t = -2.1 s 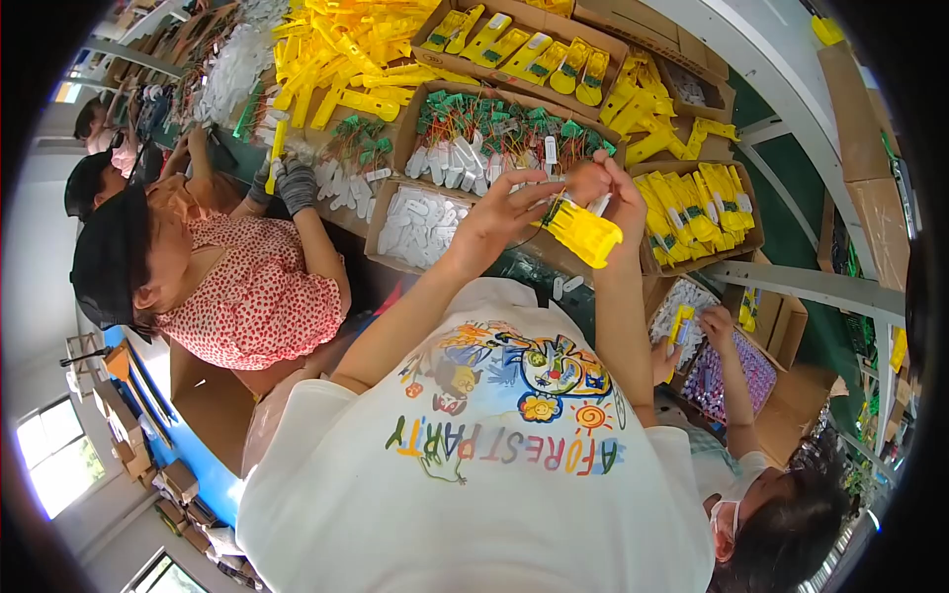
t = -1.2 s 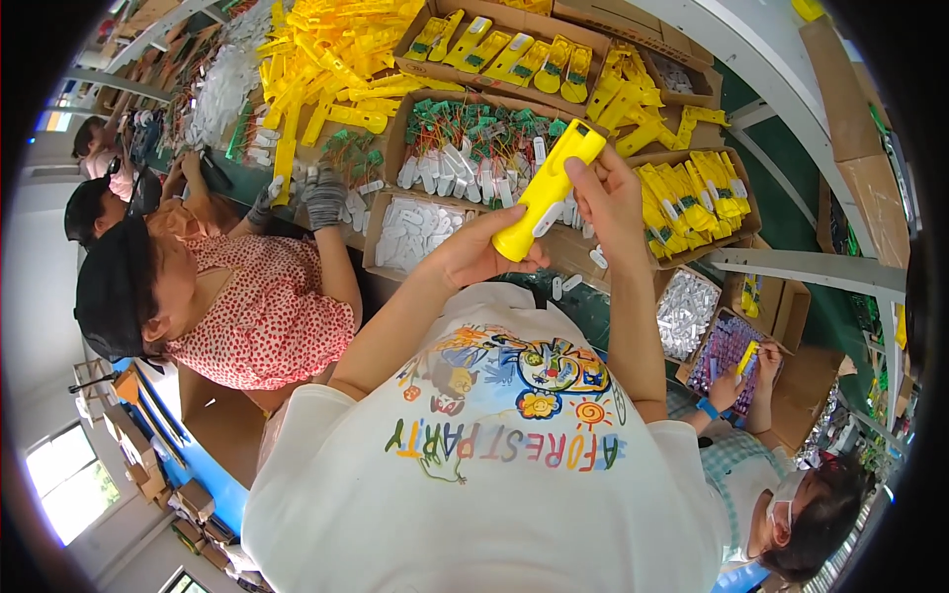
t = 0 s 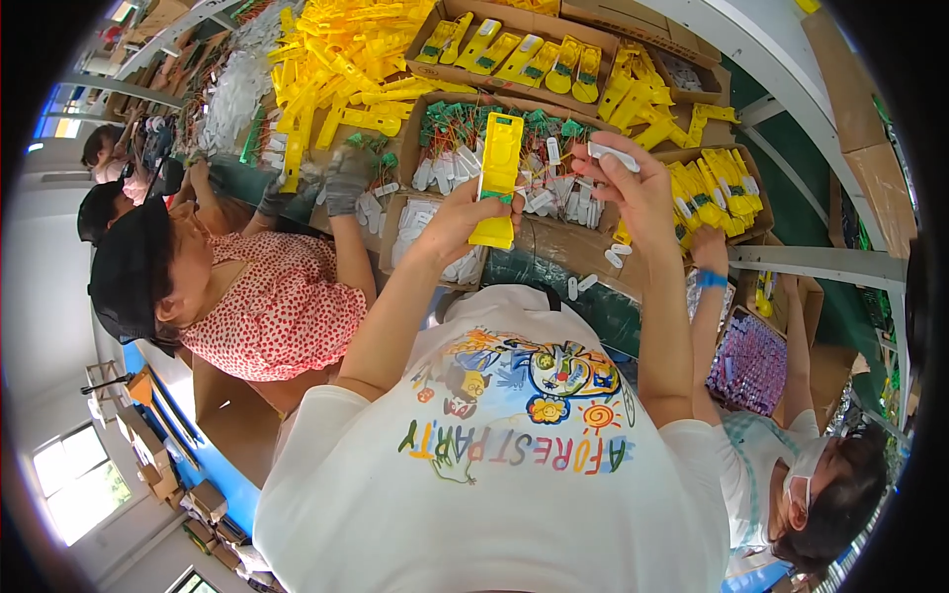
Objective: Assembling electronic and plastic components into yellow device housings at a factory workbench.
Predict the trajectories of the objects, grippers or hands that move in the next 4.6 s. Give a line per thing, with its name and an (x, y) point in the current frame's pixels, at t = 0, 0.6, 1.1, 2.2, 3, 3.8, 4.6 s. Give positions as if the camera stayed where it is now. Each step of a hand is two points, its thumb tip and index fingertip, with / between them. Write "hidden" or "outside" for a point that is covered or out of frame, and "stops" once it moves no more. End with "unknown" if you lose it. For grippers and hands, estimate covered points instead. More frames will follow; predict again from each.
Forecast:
yellow plastic housing: (498, 178) (517, 176) (538, 207) (484, 54) (524, 73) (508, 53) (508, 53)
green circuit board with wired white piece: (497, 197) (521, 202) (541, 221) hidden hidden hidden hidden
left hand: (508, 211)/(522, 179) (524, 217)/(526, 192) (527, 244)/(525, 225) (454, 68)/(449, 55) (496, 62)/(497, 54) (380, 104)/(370, 104) (481, 230)/(497, 237)
right hand: (600, 158)/(593, 142) (570, 138)/(557, 116) (555, 130)/(539, 180) (486, 38)/(520, 49) (534, 52)/(556, 46) (565, 65)/(567, 53) (483, 262)/(479, 228)

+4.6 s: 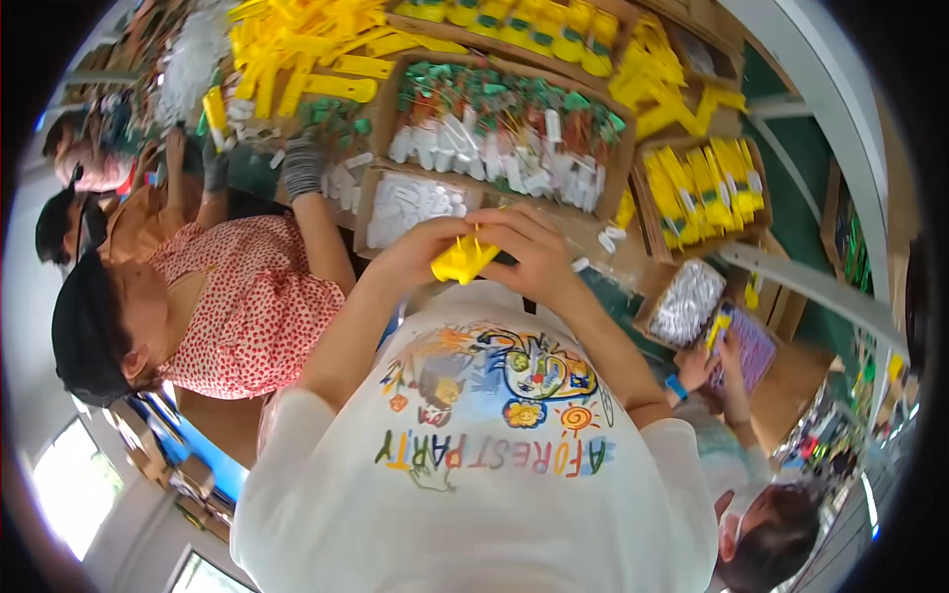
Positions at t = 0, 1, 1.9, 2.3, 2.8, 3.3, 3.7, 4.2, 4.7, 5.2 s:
yellow plastic housing: (464, 261) (492, 237) (458, 207) (435, 192) (475, 118) (503, 115) (455, 156) (476, 156) (531, 152) (536, 156)
green circuit board with wired white piece: hidden hidden hidden hidden (572, 137) (546, 193) (541, 184) (534, 186) (525, 206) (514, 205)
small white plastic cover: hidden (514, 248) (477, 217) (436, 205) (479, 166) (490, 173) (477, 212) (465, 167) (501, 183) (501, 184)
left hand: (471, 223)/(487, 230) (490, 232)/(508, 226) (464, 212)/(464, 193) (426, 186)/(451, 177) (512, 166)/(489, 134) (534, 187)/(518, 137) (523, 190)/(512, 172) (489, 159)/(491, 147) (498, 175)/(537, 150) (487, 179)/(509, 148)
right hand: (475, 265)/(471, 229) (525, 255)/(518, 254) (482, 233)/(491, 237) (508, 102)/(520, 94) (603, 142)/(570, 123) (560, 192)/(550, 197) (545, 197)/(555, 221) (548, 192)/(547, 199) (534, 218)/(551, 230) (525, 208)/(536, 222)

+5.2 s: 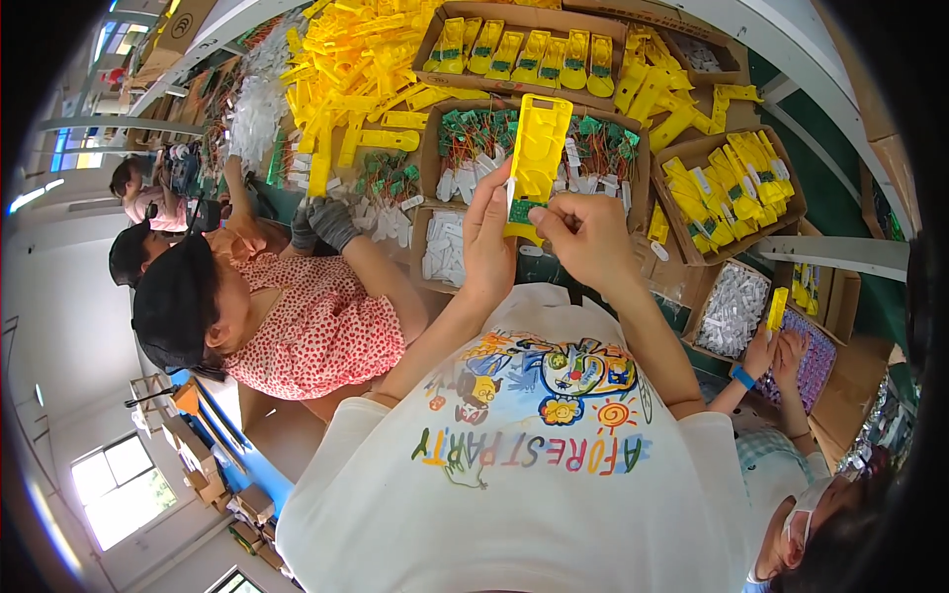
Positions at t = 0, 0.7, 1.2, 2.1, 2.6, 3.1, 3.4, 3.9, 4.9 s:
yellow plastic housing: (537, 166) (529, 168) (493, 160) (547, 178) (555, 198) (559, 196) (509, 136) hidden hidden
green circuit board with wired white piece: (525, 212) (522, 213) (501, 189) (549, 206) (555, 214) (561, 207) hidden hidden hidden
small white plastic cover: (510, 194) (502, 191) (515, 200) (536, 214) (547, 231) (542, 226) (513, 170) hidden hidden
left hand: (495, 191)/(513, 163) (517, 202)/(521, 174) (492, 178)/(502, 162) (560, 223)/(551, 195) (557, 237)/(544, 197) (553, 233)/(550, 213) (530, 177)/(513, 154) (399, 131)/(374, 135) (546, 269)/(552, 273)
right hand: (535, 213)/(549, 226) (526, 220)/(526, 211) (625, 165)/(586, 152) (566, 133)/(564, 105) (572, 117)/(590, 96) (570, 119)/(552, 169) (511, 91)/(505, 95) (550, 86)/(548, 86) (616, 269)/(629, 279)

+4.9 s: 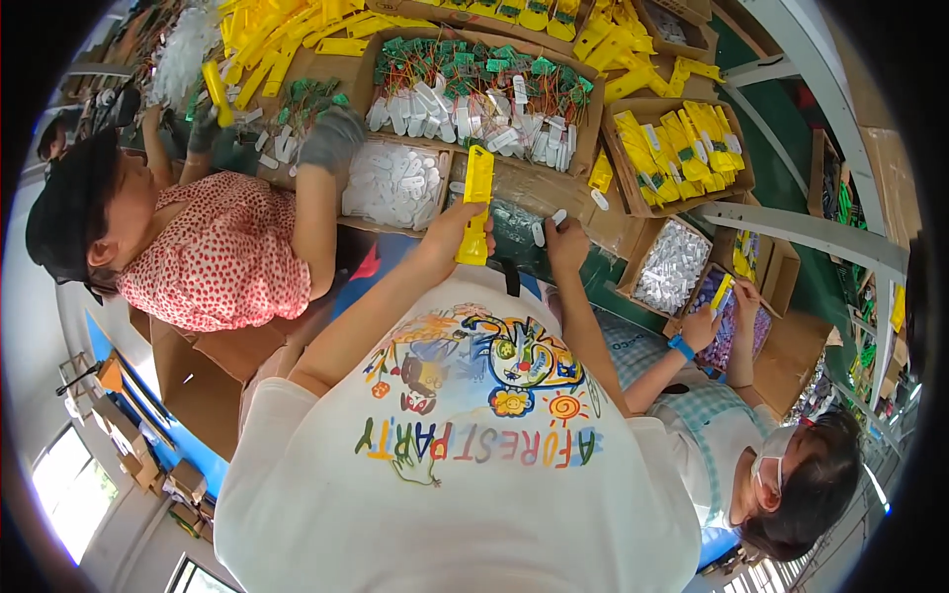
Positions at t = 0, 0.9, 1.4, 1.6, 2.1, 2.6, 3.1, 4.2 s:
yellow plastic housing: (476, 205) (448, 180) (396, 155) (396, 81) (406, 61) (387, 93) (391, 60) (474, 74)
green circuit board with wired white piece: hidden hidden (499, 76) (517, 76) (462, 98) (447, 121) (468, 99) (464, 118)
small white plastic cover: (559, 216) (444, 190) (389, 164) (399, 116) (408, 107) (382, 116) (397, 99) (449, 97)
left hand: (482, 205)/(487, 211) (436, 173)/(463, 182) (414, 162)/(416, 155) (420, 114)/(406, 100) (444, 109)/(421, 78) (429, 116)/(413, 90) (443, 96)/(418, 83) (441, 99)/(452, 73)
right hand: (550, 217)/(563, 228) (460, 178)/(465, 190) (495, 84)/(506, 83) (537, 61)/(527, 64) (495, 72)/(473, 72) (456, 118)/(466, 133) (478, 103)/(492, 118) (473, 121)/(484, 138)

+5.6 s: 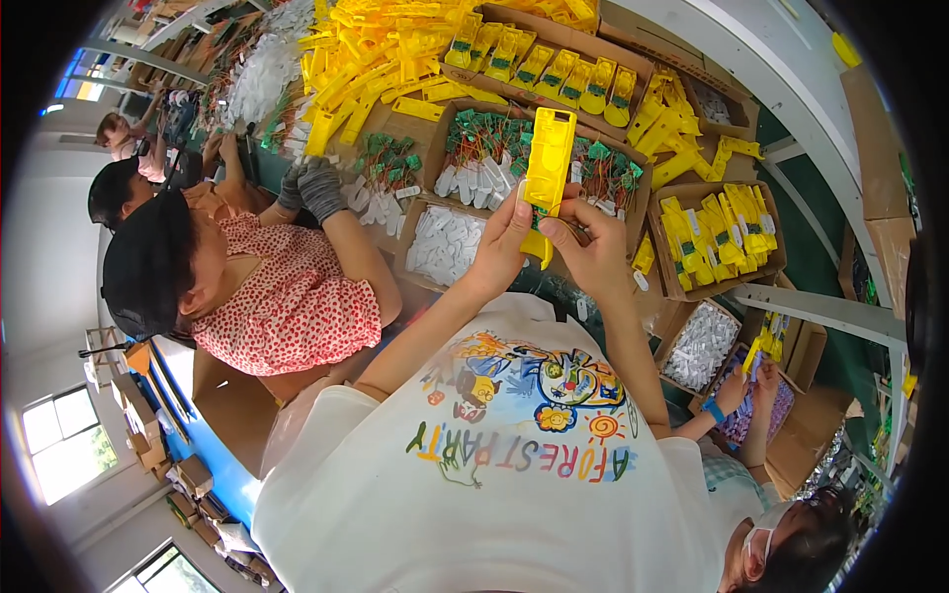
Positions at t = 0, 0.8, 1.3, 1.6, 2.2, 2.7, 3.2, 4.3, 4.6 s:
yellow plastic housing: (544, 181) (524, 180) (545, 187) (560, 190) (566, 200) (578, 229) (544, 193) (542, 64) (542, 64)
yellow plastic housing: (417, 108) (417, 108) (417, 108) (417, 108) (417, 108) (417, 108) (417, 108) (417, 108) (400, 69)
green circuit board with wired white piece: (537, 216) (523, 201) (540, 214) (556, 224) (559, 224) (571, 245) (537, 210) (541, 64) (541, 64)
small white plastic cover: (520, 193) hidden hidden (542, 220) (553, 237) (552, 258) hidden hidden hidden
left hand: (525, 198)/(556, 179) (506, 180)/(539, 182) (531, 206)/(556, 192) (563, 238)/(562, 196) (563, 249)/(559, 200) (561, 270)/(566, 236) (532, 205)/(556, 194) (422, 143)/(418, 145) (409, 82)/(396, 73)
right hand: (543, 224)/(547, 213) (567, 247)/(563, 249) (666, 189)/(645, 175) (627, 144)/(613, 155) (621, 153)/(613, 179) (608, 151)/(585, 188) (604, 187)/(581, 172) (572, 101)/(576, 102) (591, 252)/(590, 249)

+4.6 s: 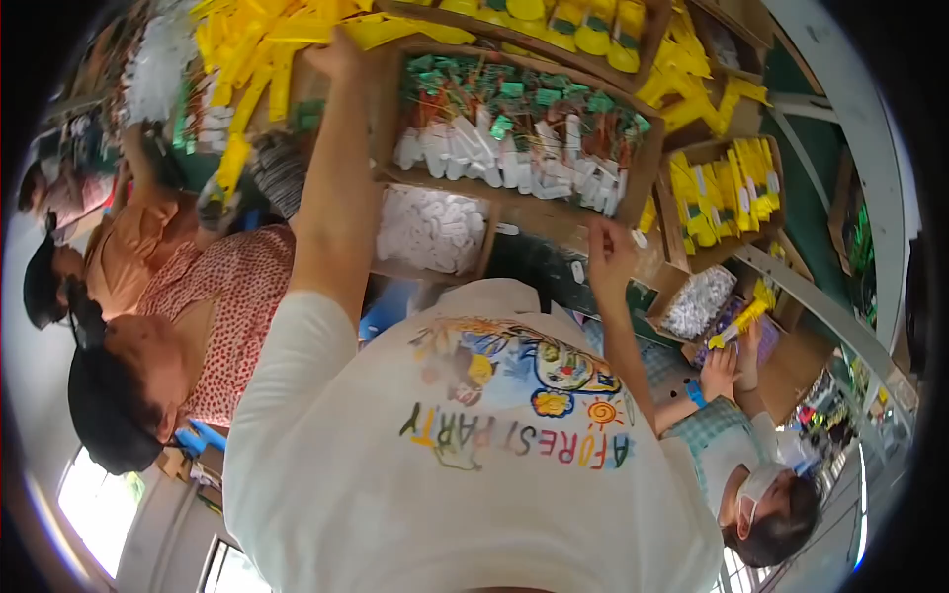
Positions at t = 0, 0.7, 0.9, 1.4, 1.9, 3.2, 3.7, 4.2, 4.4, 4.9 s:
yellow plastic housing: (304, 31) (529, 265) (534, 258) (526, 259) (529, 246) (488, 238) (559, 228) (528, 218) (509, 207) (500, 245)
green circuit board with wired white piece: hidden hidden hidden hidden hidden (521, 122) (609, 251) (564, 236) (544, 243) (573, 245)
small white plastic cover: (578, 271) (588, 258) (589, 257) (568, 274) (535, 270) (479, 236) (544, 275) (503, 252) (486, 233) (494, 268)
left hand: (321, 37)/(301, 29) (520, 259)/(543, 259) (542, 259)/(547, 252) (548, 273)/(548, 248) (523, 241)/(550, 252) (498, 226)/(506, 216) (590, 253)/(562, 216) (557, 250)/(535, 211) (538, 238)/(515, 202) (562, 261)/(528, 220)
right hand: (587, 220)/(585, 214) (586, 260)/(595, 253) (586, 260)/(594, 248) (568, 263)/(562, 259) (534, 264)/(542, 276) (524, 133)/(526, 117) (620, 223)/(594, 220) (572, 265)/(546, 213) (550, 249)/(547, 238) (571, 248)/(587, 252)

